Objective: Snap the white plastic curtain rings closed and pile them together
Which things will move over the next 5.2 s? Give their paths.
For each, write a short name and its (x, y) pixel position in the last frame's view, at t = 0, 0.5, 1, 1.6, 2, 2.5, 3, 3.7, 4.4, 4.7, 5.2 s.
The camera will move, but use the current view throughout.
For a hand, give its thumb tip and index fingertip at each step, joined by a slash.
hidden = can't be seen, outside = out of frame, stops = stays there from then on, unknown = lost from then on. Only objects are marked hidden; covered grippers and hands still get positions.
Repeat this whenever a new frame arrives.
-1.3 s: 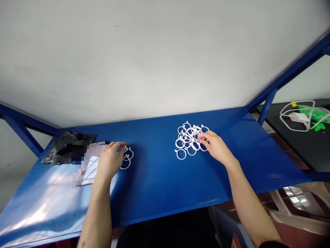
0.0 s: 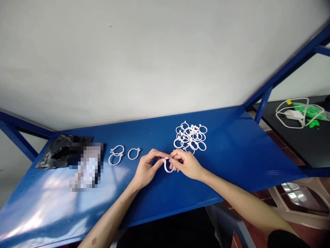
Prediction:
white plastic curtain ring: (169, 165) (170, 160) (171, 159) (189, 147) hidden hidden hidden hidden hidden hidden hidden
white plastic curtain ring: (134, 154) (134, 154) (134, 154) (137, 152) (149, 154) (168, 161) (168, 162) (191, 139) hidden hidden hidden
white plastic curtain ring: (119, 150) (119, 150) (119, 150) (119, 150) (119, 150) (119, 150) (119, 150) (120, 149) (143, 150) (154, 159) (167, 162)
white plastic curtain ring: (114, 159) (114, 159) (114, 159) (114, 159) (114, 159) (114, 159) (114, 159) (125, 161) (133, 162) stops
left hand: (164, 159)/(166, 157) (167, 158)/(169, 158) (167, 159)/(170, 158) (136, 149)/(136, 147) (145, 150)/(145, 152) (163, 157)/(164, 159) (165, 160)/(168, 161) (122, 148)/(123, 139) (140, 147)/(139, 148) (160, 156)/(159, 157) (166, 161)/(165, 157)
right hand: (169, 160)/(169, 160) (173, 157)/(168, 157) (171, 159)/(167, 159) (187, 142)/(187, 144) (184, 144)/(183, 144) (171, 160)/(168, 157) (172, 163)/(168, 165) (189, 135)/(186, 132) (178, 149)/(174, 147) (168, 165)/(165, 155) (172, 161)/(169, 157)

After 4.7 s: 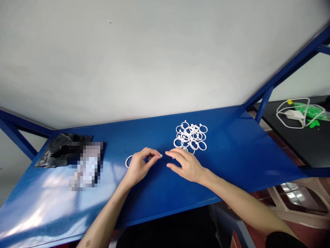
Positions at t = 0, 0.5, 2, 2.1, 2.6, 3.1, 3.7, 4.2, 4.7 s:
white plastic curtain ring: (154, 158) (167, 161) (188, 132) (187, 131) hidden hidden hidden hidden hidden
white plastic curtain ring: (130, 162) (130, 162) (136, 158) (139, 158) (160, 155) (166, 161) (187, 140) hidden hidden
left hand: (159, 156)/(159, 156) (166, 160)/(165, 156) (136, 153)/(138, 153) (139, 152)/(140, 154) (155, 153)/(151, 159) (162, 158)/(164, 161) (158, 154)/(160, 149) (153, 151)/(154, 146) (153, 151)/(154, 147)
right hand: (168, 164)/(165, 154) (172, 160)/(169, 157) (185, 128)/(186, 130) (184, 127)/(185, 128) (162, 159)/(163, 153) (167, 159)/(165, 160) (185, 137)/(182, 137) (188, 136)/(186, 135) (187, 138)/(187, 141)

